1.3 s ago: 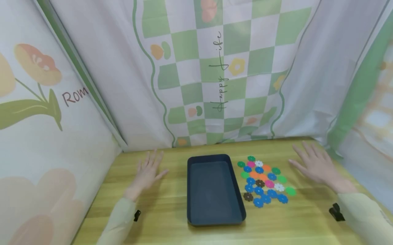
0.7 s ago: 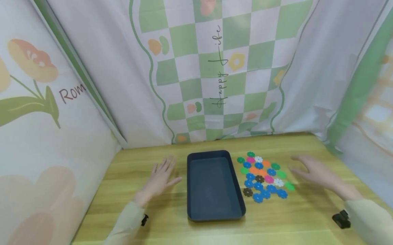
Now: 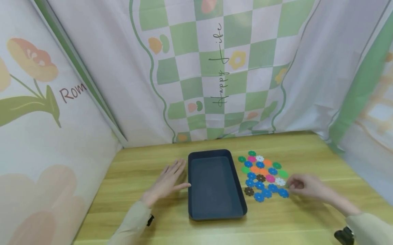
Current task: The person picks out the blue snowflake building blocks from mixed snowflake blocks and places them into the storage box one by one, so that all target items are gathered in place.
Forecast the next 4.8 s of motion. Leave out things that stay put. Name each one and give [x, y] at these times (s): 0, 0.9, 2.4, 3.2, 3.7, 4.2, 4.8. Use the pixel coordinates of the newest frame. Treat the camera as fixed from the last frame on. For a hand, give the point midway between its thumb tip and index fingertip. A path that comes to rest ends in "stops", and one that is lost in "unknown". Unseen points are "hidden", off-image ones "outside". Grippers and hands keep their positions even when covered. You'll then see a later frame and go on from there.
blue snowflake block: [284, 193] [283, 192] [283, 193] [283, 193] [283, 193] [281, 195] [265, 183]
right hand: [296, 190] [292, 194] [292, 193] [292, 193] [292, 195] [290, 193] [274, 179]

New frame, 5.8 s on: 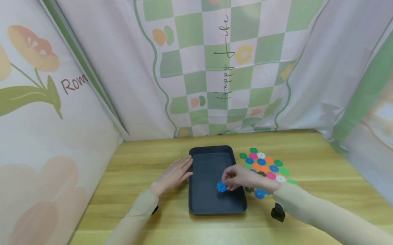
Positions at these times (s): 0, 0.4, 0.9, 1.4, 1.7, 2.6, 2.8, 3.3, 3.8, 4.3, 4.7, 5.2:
blue snowflake block: [221, 186] [211, 198] [207, 199] [206, 201] stops
right hand: [231, 183] [221, 194] [217, 196] [216, 197] [216, 197] [253, 174] [265, 175] [281, 181] [283, 185] stops

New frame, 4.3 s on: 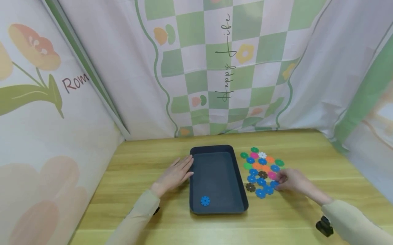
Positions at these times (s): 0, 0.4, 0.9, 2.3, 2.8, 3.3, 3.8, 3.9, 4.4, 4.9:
blue snowflake block: [274, 184] [275, 185] [275, 186] [222, 176] [209, 183] [205, 189] stops
right hand: [284, 185] [286, 186] [285, 183] [233, 172] [220, 179] [215, 184] [215, 186] [215, 186] [215, 187] [226, 174]

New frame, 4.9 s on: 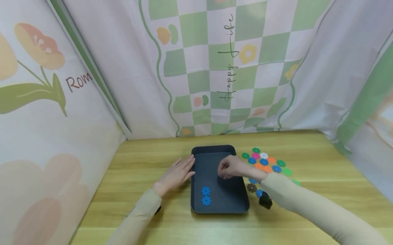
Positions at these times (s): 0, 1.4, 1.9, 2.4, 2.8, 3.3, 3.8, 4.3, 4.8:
blue snowflake block: [276, 169] [277, 169] [276, 169] [276, 169] [277, 168] [278, 170] [276, 167] [262, 162] [238, 164]
right hand: [228, 174] [287, 165] [285, 169] [285, 170] [287, 170] [288, 168] [283, 164] [270, 160] [248, 161]

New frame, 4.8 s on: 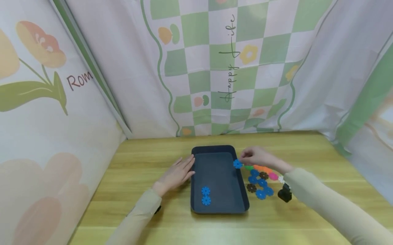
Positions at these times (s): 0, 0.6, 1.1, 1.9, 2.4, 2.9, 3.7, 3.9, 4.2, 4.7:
blue snowflake block: [238, 164] [216, 174] [208, 178] [205, 181] stops
right hand: [248, 161] [227, 170] [218, 174] [215, 176] [214, 177] [214, 178] [217, 175] [222, 171] [234, 162] [258, 155]

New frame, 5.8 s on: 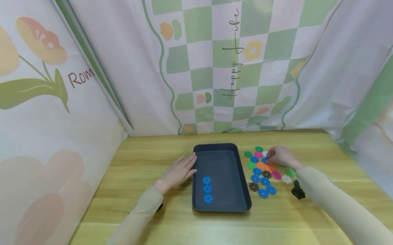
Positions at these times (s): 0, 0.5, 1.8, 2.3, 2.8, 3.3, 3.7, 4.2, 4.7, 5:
blue snowflake block: [266, 161] [266, 161] [266, 162] [262, 156] [243, 154] [224, 163] [213, 168] [207, 170] stops
right hand: [275, 162] [275, 161] [274, 161] [271, 154] [253, 152] [234, 159] [223, 163] [217, 166] stops

